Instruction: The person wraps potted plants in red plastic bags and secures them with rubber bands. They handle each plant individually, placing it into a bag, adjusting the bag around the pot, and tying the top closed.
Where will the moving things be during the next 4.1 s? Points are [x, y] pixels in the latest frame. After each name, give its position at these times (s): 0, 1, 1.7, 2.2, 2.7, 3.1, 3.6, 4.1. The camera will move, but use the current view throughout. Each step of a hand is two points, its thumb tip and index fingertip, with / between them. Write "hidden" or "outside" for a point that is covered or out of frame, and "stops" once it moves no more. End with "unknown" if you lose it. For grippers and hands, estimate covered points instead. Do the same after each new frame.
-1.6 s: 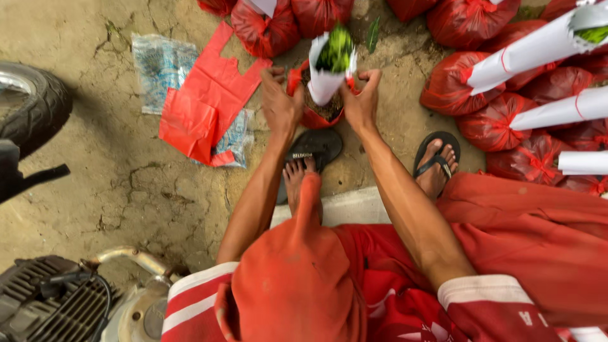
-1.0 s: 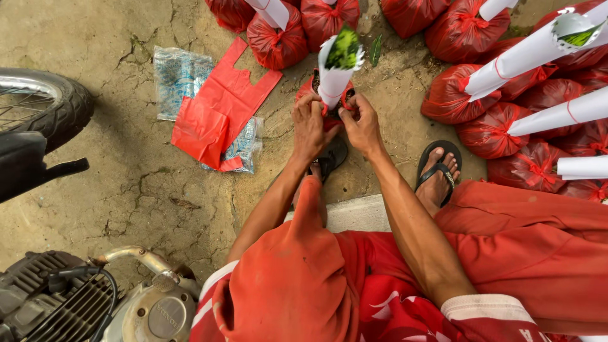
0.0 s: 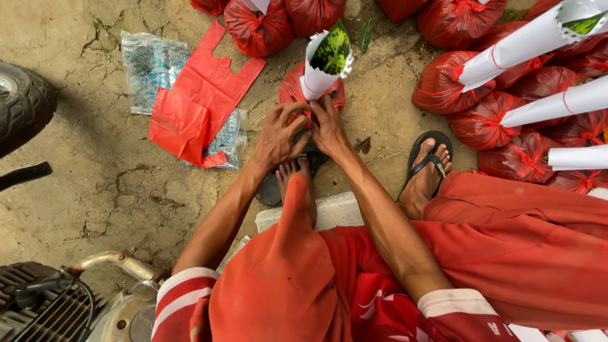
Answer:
potted plant in white paper sleeve: [321, 74] [340, 68] [342, 70] [347, 67] [341, 74] [341, 76] [347, 60] [335, 58]
red plastic bag: [310, 97] [308, 95] [306, 91] [313, 93] [313, 87] stops
left hand: [308, 133]/[304, 122] [304, 108]/[307, 97] [310, 104]/[314, 69] [318, 108]/[306, 79] [318, 107]/[309, 92] [319, 109]/[311, 95] [316, 103]/[308, 105] [326, 104]/[320, 105]
right hand: [313, 122]/[311, 103] [329, 110]/[328, 102] [326, 118]/[319, 114] [324, 100]/[326, 100] [324, 102]/[326, 101] [323, 108]/[323, 103] [326, 102]/[327, 104] [329, 99]/[326, 101]

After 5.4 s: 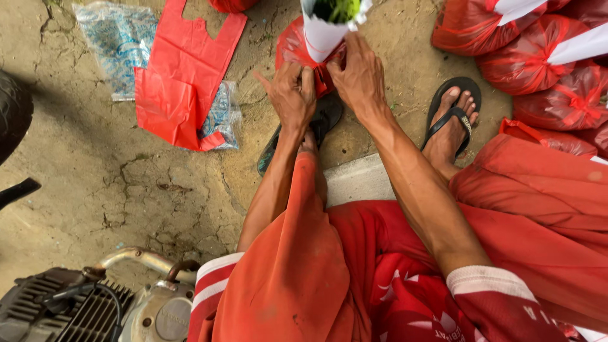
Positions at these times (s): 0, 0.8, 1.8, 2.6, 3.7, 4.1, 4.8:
red plastic bag: [306, 55] [315, 65] [312, 65] [308, 69] [309, 66] [312, 63] [311, 62]
left hand: [307, 66]/[304, 79] [312, 79]/[306, 89] [299, 68]/[301, 76] [311, 92]/[311, 82] [315, 91]/[304, 81] [319, 79]/[302, 81] [320, 86]/[306, 85]
right hand: [337, 57]/[343, 41] [347, 64]/[353, 55] [343, 58]/[344, 53] [324, 90]/[325, 82] [325, 89]/[322, 86] [323, 77]/[327, 79] [327, 73]/[327, 76]

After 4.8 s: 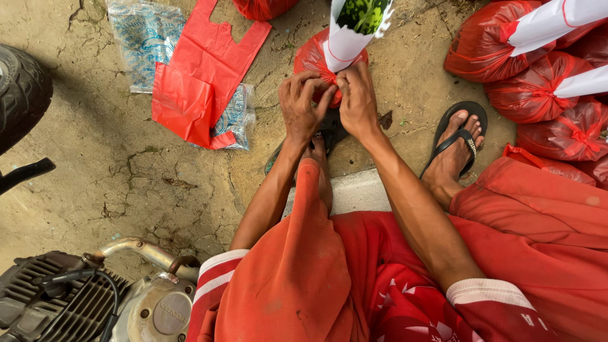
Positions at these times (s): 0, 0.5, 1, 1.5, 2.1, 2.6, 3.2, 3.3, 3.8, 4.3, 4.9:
potted plant in white paper sleeve: [348, 40] [346, 39] [351, 42] [348, 35] [285, 21] stops
red plastic bag: [327, 66] [327, 65] [330, 71] [330, 73] [300, 60] stops
red plastic bag: [184, 106] [184, 106] [184, 106] [184, 106] [177, 137] [235, 150] [268, 151] [270, 153] [304, 168] [286, 146] [319, 122]
left hand: [333, 89]/[321, 85] [332, 84]/[329, 81] [325, 89]/[319, 86] [326, 95]/[295, 69] [194, 149]/[176, 157] [242, 147]/[231, 142] [258, 147]/[261, 144] [261, 145]/[262, 142] [315, 134]/[310, 134] [256, 127]/[261, 126] [279, 122]/[274, 112]
right hand: [341, 77]/[341, 80] [343, 76]/[340, 80] [354, 72]/[359, 67] [364, 82]/[368, 76] [326, 103]/[328, 102] [282, 136]/[267, 137] [306, 131]/[296, 124] [303, 134]/[296, 124] [320, 118]/[319, 123] [338, 109]/[352, 103] [365, 100]/[361, 95]

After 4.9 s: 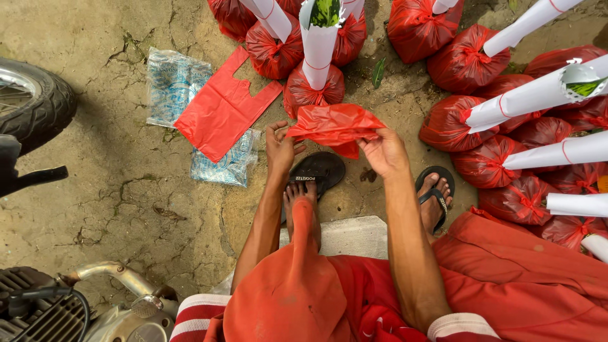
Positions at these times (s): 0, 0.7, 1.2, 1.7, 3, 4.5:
red plastic bag: [335, 127] [353, 113] [357, 117] [370, 139] [370, 141] [377, 117]
left hand: [293, 133]/[290, 125] [322, 112]/[320, 103] [325, 113]/[323, 105] [348, 130]/[356, 127] [346, 141]/[345, 134] [353, 128]/[350, 104]
right hand: [369, 128]/[366, 123] [378, 127]/[390, 119] [386, 131]/[393, 128] [384, 127]/[394, 136] [359, 3]/outside [461, 37]/[458, 40]

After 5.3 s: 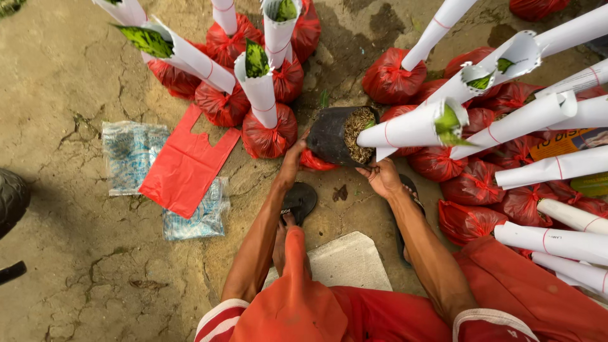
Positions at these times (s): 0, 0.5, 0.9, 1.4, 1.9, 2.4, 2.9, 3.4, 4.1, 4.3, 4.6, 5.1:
red plastic bag: [314, 160] [311, 175] [313, 178] [356, 125] [344, 122] [338, 126] [337, 121] [344, 120] [316, 143] [309, 149] [313, 162] [319, 172]
paper-wrapped plant in black pot: [380, 133] [379, 170] [377, 175] [358, 187] [357, 186] [356, 184] [354, 183] [355, 187] [337, 151] [340, 142] [352, 135] [358, 139]
left hand: [304, 147]/[310, 135] [294, 142]/[308, 144] [297, 141]/[301, 166] [316, 150]/[314, 140] [320, 120]/[321, 117] [323, 133]/[320, 135] [331, 124]/[325, 118] [327, 127]/[330, 119] [313, 165]/[311, 162] [311, 157]/[314, 162] [302, 153]/[307, 155] [313, 150]/[313, 157]
right hand: [373, 159]/[365, 155] [393, 169]/[389, 168] [384, 172]/[386, 172] [382, 160]/[384, 159] [374, 154]/[344, 132] [370, 155]/[341, 136] [364, 152]/[338, 134] [365, 145]/[345, 129] [359, 127]/[357, 126] [361, 126]/[357, 129] [369, 122]/[365, 125] [369, 147]/[365, 130]

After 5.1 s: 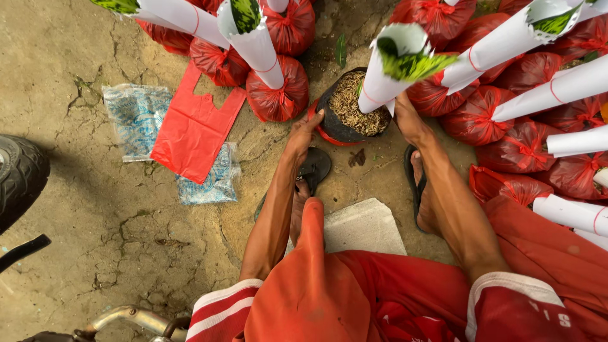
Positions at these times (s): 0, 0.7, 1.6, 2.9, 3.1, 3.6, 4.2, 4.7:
red plastic bag: [328, 135] [323, 131] [321, 102] [339, 97] [340, 94] [314, 104] [372, 100] [387, 91]
paper-wrapped plant in black pot: [371, 93] [369, 101] [370, 112] [338, 159] [336, 153] [338, 126] [331, 129] [359, 121]
left hand: [321, 110]/[322, 118] [313, 101]/[318, 113] [335, 102]/[315, 102] [331, 123]/[325, 119] [333, 112]/[324, 112] [327, 103]/[318, 113] [325, 101]/[320, 116] [345, 97]/[341, 97]
right hand: [384, 103]/[379, 81] [346, 140]/[362, 105] [350, 135]/[376, 95] [364, 113]/[367, 110] [364, 108]/[371, 103] [375, 127]/[374, 119] [369, 120]/[383, 121] [395, 101]/[396, 107]

